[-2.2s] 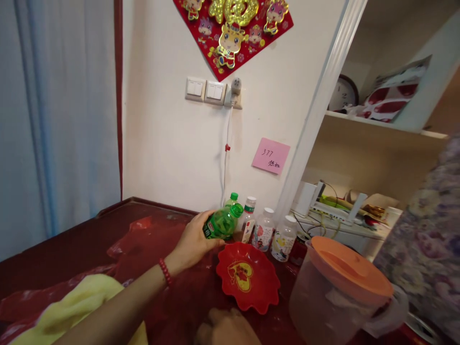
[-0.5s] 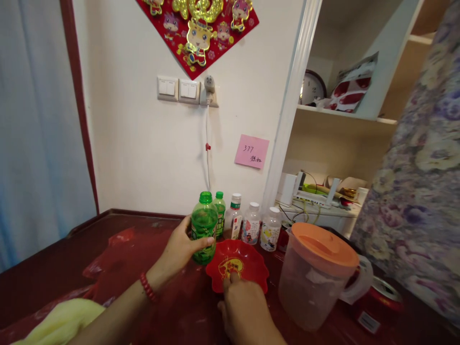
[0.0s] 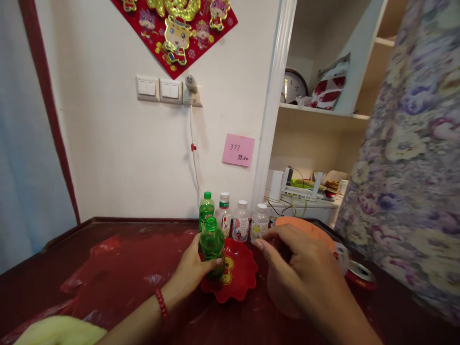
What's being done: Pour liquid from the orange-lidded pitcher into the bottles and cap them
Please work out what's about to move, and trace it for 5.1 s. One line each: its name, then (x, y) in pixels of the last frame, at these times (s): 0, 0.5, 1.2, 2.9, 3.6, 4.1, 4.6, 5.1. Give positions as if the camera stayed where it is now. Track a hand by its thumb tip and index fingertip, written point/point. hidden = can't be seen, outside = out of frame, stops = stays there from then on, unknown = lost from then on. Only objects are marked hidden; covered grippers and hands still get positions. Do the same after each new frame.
green tea bottle: (211, 249) (223, 249) (223, 247) (224, 252) stops
orange-lidded clear pitcher: (296, 264) (296, 264) (296, 264) hidden (265, 223) (259, 218) (254, 213) (249, 211)
left hand: (221, 258)/(214, 233) (231, 258)/(224, 231) (225, 260)/(220, 238) (222, 267)/(219, 242) (223, 270)/(220, 242) stops
right hand: (260, 242)/(261, 248) (289, 228)/(288, 232) (375, 207)/(361, 209) unknown

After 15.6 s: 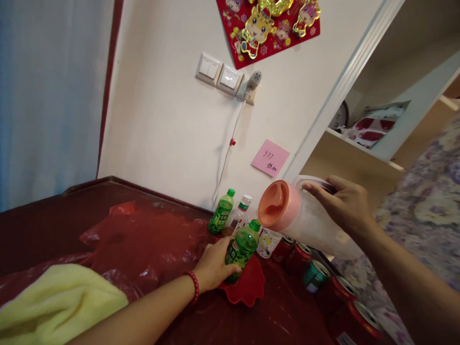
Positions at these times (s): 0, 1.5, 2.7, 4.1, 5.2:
orange-lidded clear pitcher: (306, 218) (306, 217) (307, 217) (310, 246) (307, 268)
right hand: (304, 185)/(330, 200) (304, 184)/(332, 200) (304, 185)/(332, 199) (347, 228)/(340, 241) (349, 288)/(332, 280)

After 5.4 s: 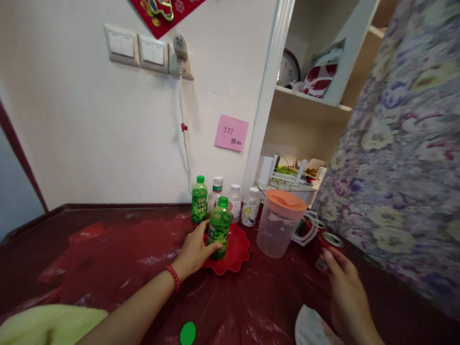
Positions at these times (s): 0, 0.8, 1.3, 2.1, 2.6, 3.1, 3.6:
green bottle cap: (188, 333) (186, 338) (225, 196) (221, 201) stops
right hand: (325, 249)/(325, 246) (180, 341)/(180, 333) (227, 198)/(220, 193) (218, 202)/(217, 201) (216, 201)/(218, 200) (219, 201)/(218, 192) (220, 202)/(219, 198)

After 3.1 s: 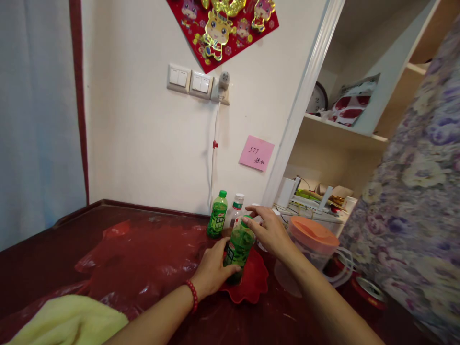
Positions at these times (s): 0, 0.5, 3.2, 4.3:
green tea bottle: (239, 249) (239, 249) hidden (216, 219)
green bottle cap: (247, 218) (248, 219) hidden (216, 194)
right hand: (245, 218)/(244, 209) (247, 220)/(245, 215) (276, 304)/(273, 316) (286, 288)/(273, 277)

